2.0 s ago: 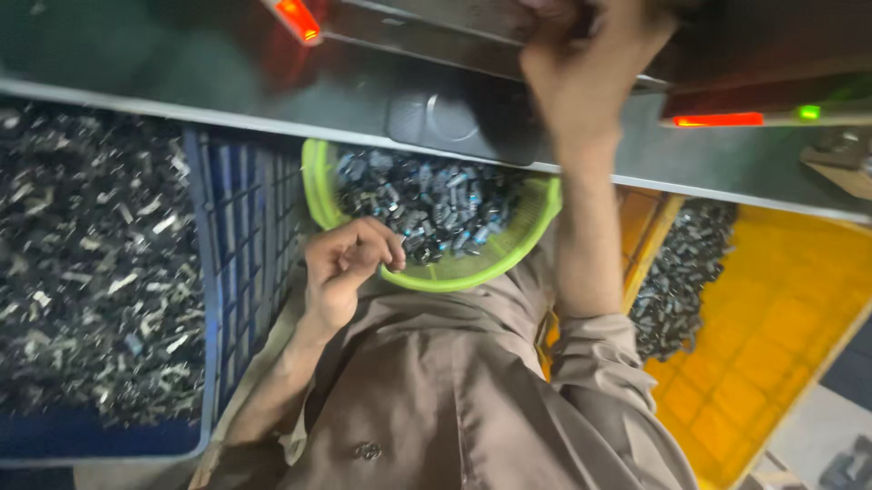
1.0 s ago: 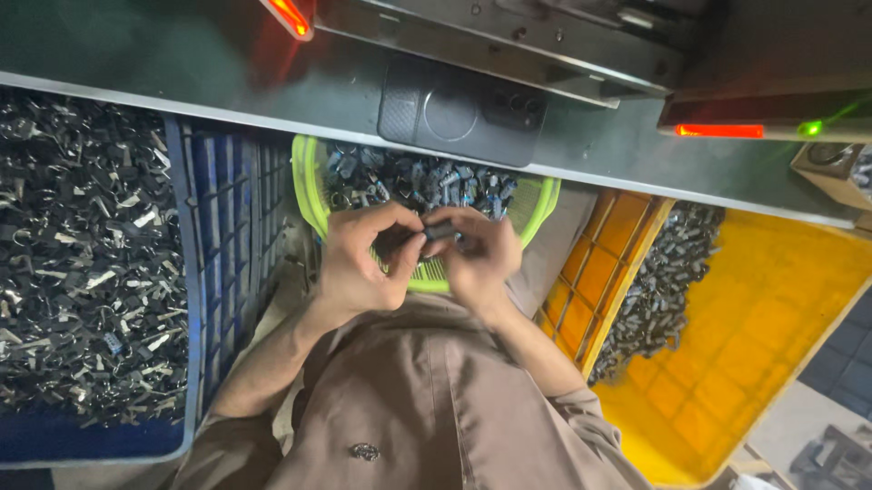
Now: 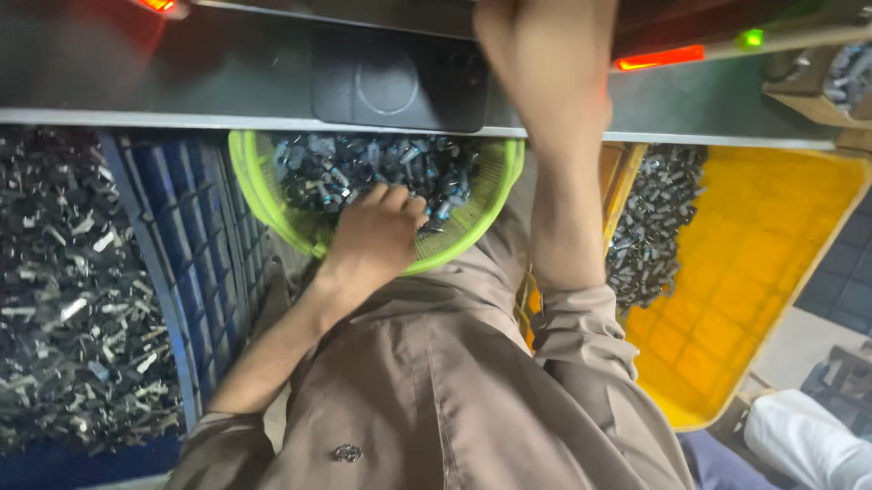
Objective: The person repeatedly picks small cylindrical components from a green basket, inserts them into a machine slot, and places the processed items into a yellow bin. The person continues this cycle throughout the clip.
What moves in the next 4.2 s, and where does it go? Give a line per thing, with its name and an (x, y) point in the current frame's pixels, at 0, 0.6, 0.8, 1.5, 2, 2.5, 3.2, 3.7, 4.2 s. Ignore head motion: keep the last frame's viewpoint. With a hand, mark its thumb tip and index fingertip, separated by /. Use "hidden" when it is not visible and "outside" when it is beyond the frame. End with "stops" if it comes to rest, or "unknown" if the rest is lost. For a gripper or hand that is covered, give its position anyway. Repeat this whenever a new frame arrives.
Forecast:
small grey-blue cylindrical component: hidden (463, 204) (457, 209) (442, 209) outside outside outside hidden hidden
small grey-blue cylindrical component: hidden hidden hidden hidden hidden hidden (418, 181) (489, 36) hidden
left hand: (413, 227)/(411, 218) (443, 214)/(438, 202) (445, 211)/(440, 196) (395, 231)/(403, 231) (353, 198)/(333, 181) (348, 178)/(323, 157) (395, 187)/(389, 177) (349, 222)/(352, 211) (403, 172)/(389, 170)
right hand: (492, 26)/(491, 23) (462, 230)/(486, 197) (459, 218)/(494, 189) (452, 187)/(463, 182) outside (413, 143)/(419, 115) (420, 182)/(450, 167) (476, 31)/(506, 29) outside

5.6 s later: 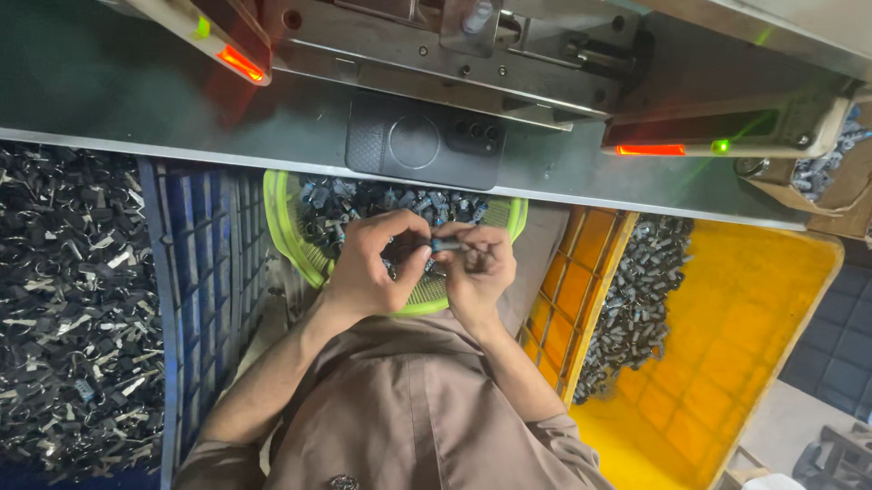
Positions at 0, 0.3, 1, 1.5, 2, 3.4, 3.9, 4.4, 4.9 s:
small grey-blue cylindrical component: (447, 245) (470, 234) (442, 278) (440, 249) hidden hidden hidden hidden hidden
left hand: (426, 251)/(423, 239) (423, 275)/(421, 262) (432, 278)/(432, 269) (423, 255)/(422, 244) (343, 250)/(363, 218) (382, 290)/(395, 261) (367, 253)/(362, 236) (401, 236)/(387, 232) (369, 265)/(372, 249)
right hand: (445, 249)/(465, 236) (464, 239)/(486, 225) (438, 273)/(466, 263) (432, 259)/(454, 236) (523, 34)/(518, 37) (421, 246)/(441, 235) unknown

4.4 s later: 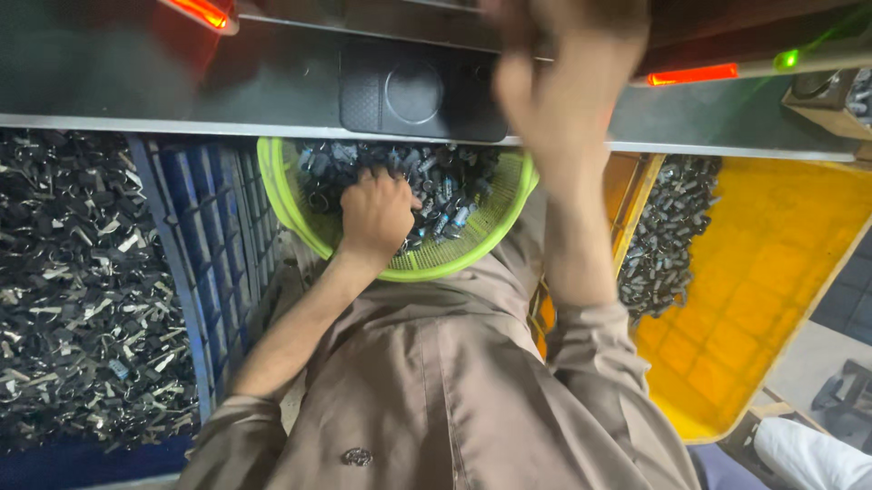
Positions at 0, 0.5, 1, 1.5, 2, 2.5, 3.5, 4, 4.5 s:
small grey-blue cylindrical component: hidden hidden hidden (435, 211) (465, 200) (502, 123) outside hidden hidden
small grey-blue cylindrical component: hidden hidden hidden hidden hidden hidden hidden (446, 203) (427, 226)
left hand: (410, 197)/(395, 193) (378, 230)/(379, 213) (160, 251)/(127, 208) (427, 224)/(417, 202) (418, 245)/(412, 236) (381, 230)/(374, 212) (386, 214)/(357, 186) (427, 222)/(402, 177) (398, 264)/(375, 228)
right hand: (524, 67)/(509, 57) (440, 200)/(428, 182) (413, 167)/(419, 158) (463, 215)/(451, 201) (454, 211)/(474, 191) (497, 121)/(543, 119) (428, 205)/(459, 142) (449, 204)/(479, 193) (433, 241)/(442, 206)

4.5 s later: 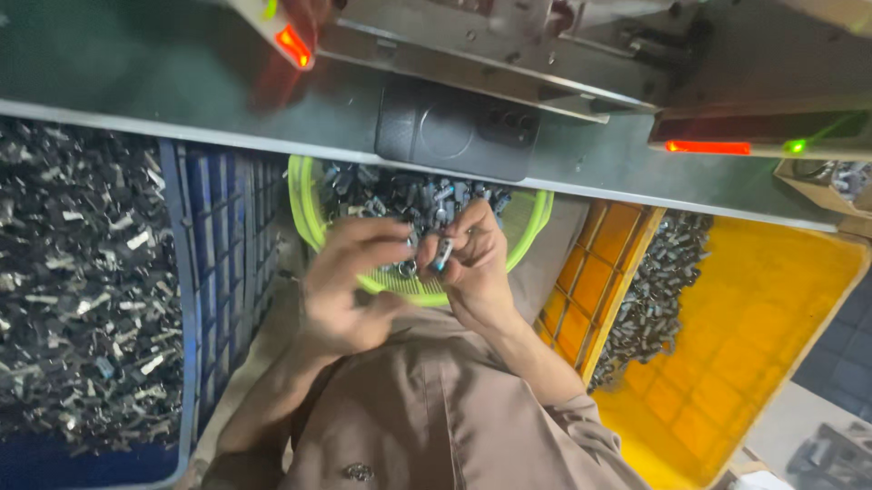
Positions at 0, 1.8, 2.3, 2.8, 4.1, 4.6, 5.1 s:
left hand: (412, 289)/(395, 253) (424, 241)/(425, 236) (445, 275)/(450, 253) (454, 243)/(460, 226) (364, 248)/(394, 244) (421, 246)/(434, 228) (423, 227)/(418, 210)
right hand: (447, 270)/(457, 237) (539, 90)/(545, 86) (515, 85)/(513, 33) (470, 240)/(478, 224) outside (557, 34)/outside (451, 218)/(468, 206)

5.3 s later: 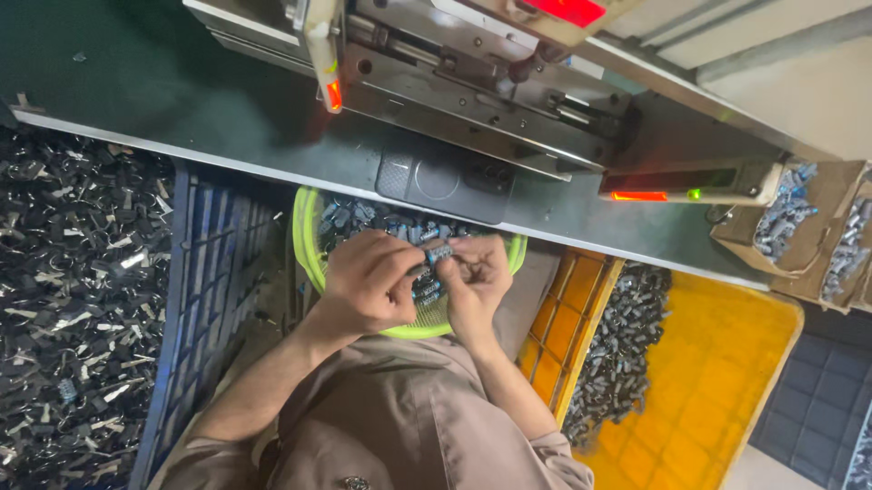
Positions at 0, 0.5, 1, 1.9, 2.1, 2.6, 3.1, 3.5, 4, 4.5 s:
small grey-blue cylindrical component: (437, 253) (517, 143) hidden hidden hidden hidden hidden hidden hidden hidden
small grey-blue cylindrical component: hidden hidden hidden (447, 294) (447, 284) (447, 277) (508, 252) (511, 229) hidden hidden
left hand: (405, 263)/(417, 253) (385, 296)/(385, 269) (437, 294)/(430, 289) (412, 292)/(406, 288) (432, 295)/(428, 274) (430, 286)/(424, 276) (378, 276)/(373, 266) (380, 282)/(390, 287) (364, 270)/(367, 267) (383, 276)/(374, 258)
right hand: (442, 261)/(459, 245) (510, 142)/(533, 148) (516, 126)/(516, 121) (443, 304)/(443, 285) (450, 286)/(446, 276) (448, 277)/(475, 265) (500, 248)/(507, 222) (506, 236)/(520, 208) (533, 80)/(524, 73) (418, 287)/(427, 273)

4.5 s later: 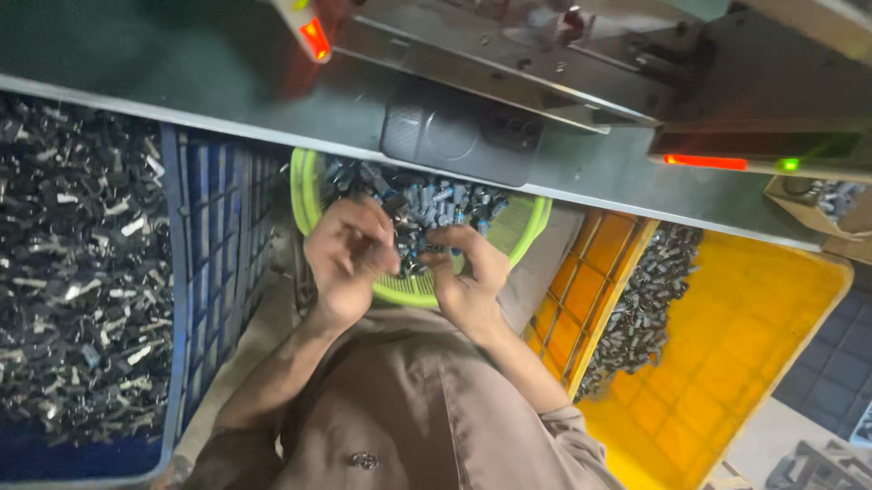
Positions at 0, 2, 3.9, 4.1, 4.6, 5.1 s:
small grey-blue cylindrical component: hidden hidden hidden hidden (435, 232) (502, 187)
left hand: (391, 245)/(381, 223) (381, 254)/(375, 260) (374, 243)/(352, 248) (397, 251)/(370, 245) (410, 241)/(408, 229) (412, 258)/(397, 247)
right hand: (431, 249)/(441, 235) (464, 218)/(442, 210) (459, 223)/(442, 178) (429, 233)/(424, 211) (436, 233)/(443, 217) (491, 191)/(532, 188)

